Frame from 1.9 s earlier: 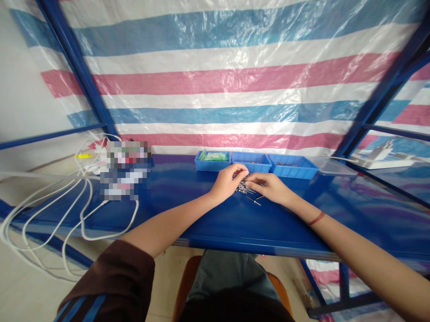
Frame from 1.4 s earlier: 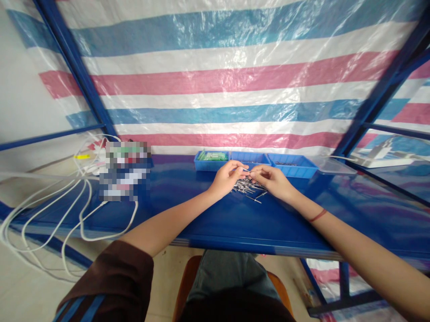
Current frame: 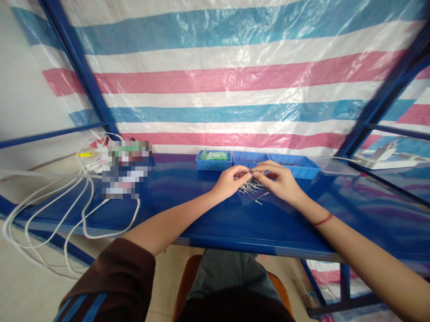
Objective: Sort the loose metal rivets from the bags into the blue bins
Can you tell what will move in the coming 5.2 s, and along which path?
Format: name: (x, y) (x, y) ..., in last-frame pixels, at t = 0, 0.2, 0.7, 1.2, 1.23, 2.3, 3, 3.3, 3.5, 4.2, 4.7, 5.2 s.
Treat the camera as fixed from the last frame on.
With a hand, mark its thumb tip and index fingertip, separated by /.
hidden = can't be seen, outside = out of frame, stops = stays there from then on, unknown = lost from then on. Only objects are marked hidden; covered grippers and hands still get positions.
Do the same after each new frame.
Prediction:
silver metal rivet: (251, 172) (253, 172) (297, 156) hidden hidden hidden hidden hidden hidden hidden hidden hidden
silver metal rivet: hidden hidden hidden hidden hidden (250, 175) (251, 173) (279, 155) hidden hidden hidden hidden
left hand: (252, 175)/(251, 173) (251, 174)/(249, 172) (254, 193)/(254, 188) (249, 184)/(249, 183) (249, 183)/(249, 183) (250, 173)/(249, 172) (248, 174)/(249, 174) (252, 185)/(250, 173) (254, 193)/(248, 177) (252, 192)/(248, 180) (247, 171)/(247, 171) (248, 173)/(249, 172)
right hand: (255, 174)/(250, 172) (254, 174)/(250, 175) (299, 148)/(294, 157) (251, 189)/(252, 190) (251, 188)/(252, 189) (251, 177)/(251, 179) (255, 173)/(255, 174) (282, 155)/(281, 159) (285, 157)/(287, 153) (262, 178)/(260, 181) (253, 174)/(251, 177) (253, 174)/(251, 174)

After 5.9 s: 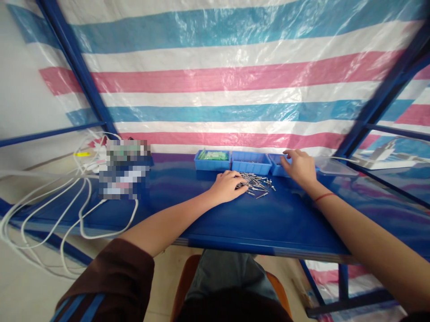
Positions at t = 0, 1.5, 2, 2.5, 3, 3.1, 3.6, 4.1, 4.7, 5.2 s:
silver metal rivet: hidden (246, 174) (248, 173) (245, 171) (275, 152) (286, 153) hidden hidden hidden hidden
silver metal rivet: hidden hidden (234, 203) (234, 203) (234, 203) (234, 203) (241, 200) (247, 174) (248, 170) (251, 166)
left hand: (248, 187)/(248, 184) (245, 175)/(247, 174) (248, 176)/(249, 175) (245, 173)/(244, 173) (250, 184)/(248, 181) (247, 191)/(245, 189) (241, 202)/(239, 201) (246, 175)/(246, 172) (246, 168)/(247, 168) (245, 168)/(246, 169)
right hand: (282, 155)/(283, 153) (247, 176)/(247, 178) (249, 173)/(248, 174) (250, 172)/(248, 172) (271, 155)/(274, 161) (283, 153)/(286, 157) (272, 158)/(273, 164) (247, 179)/(248, 183) (249, 175)/(248, 180) (255, 169)/(256, 168)

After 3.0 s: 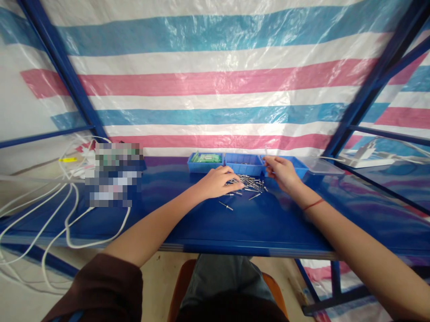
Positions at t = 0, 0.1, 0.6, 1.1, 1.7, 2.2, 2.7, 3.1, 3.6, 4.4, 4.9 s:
silver metal rivet: (266, 154) (277, 154) hidden hidden hidden hidden hidden hidden hidden hidden hidden
silver metal rivet: (226, 206) (226, 206) (234, 203) (239, 176) (240, 172) (242, 168) (274, 153) hidden hidden hidden hidden
left hand: (242, 186)/(241, 183) (240, 193)/(238, 191) (234, 204)/(233, 203) (238, 177)/(239, 173) (238, 170)/(239, 170) (237, 171)/(238, 171) (240, 192)/(239, 185) (239, 189)/(238, 191) (240, 178)/(241, 180) (240, 174)/(239, 173) (240, 176)/(240, 176)
right hand: (262, 157)/(266, 163) (274, 155)/(277, 159) (264, 159)/(265, 166) (240, 181)/(240, 185) (241, 177)/(241, 182) (247, 171)/(247, 170) (276, 154)/(277, 157) (273, 159)/(271, 159) (240, 180)/(238, 178) (242, 177)/(240, 178) (243, 173)/(242, 173)

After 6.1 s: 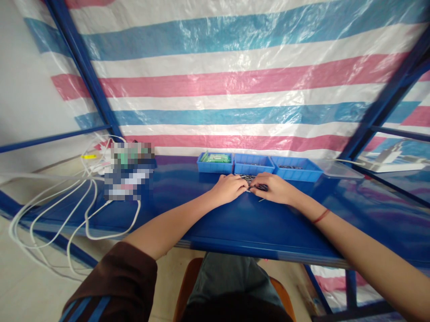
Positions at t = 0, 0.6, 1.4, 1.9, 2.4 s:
silver metal rivet: hidden hidden (249, 175) (252, 172) (294, 156)
left hand: (247, 188)/(247, 189) (248, 190)/(247, 186) (249, 173)/(248, 174) (249, 173)/(249, 174) (251, 194)/(251, 189)
right hand: (252, 189)/(251, 190) (253, 189)/(253, 192) (250, 179)/(251, 182) (254, 173)/(251, 174) (294, 157)/(292, 160)

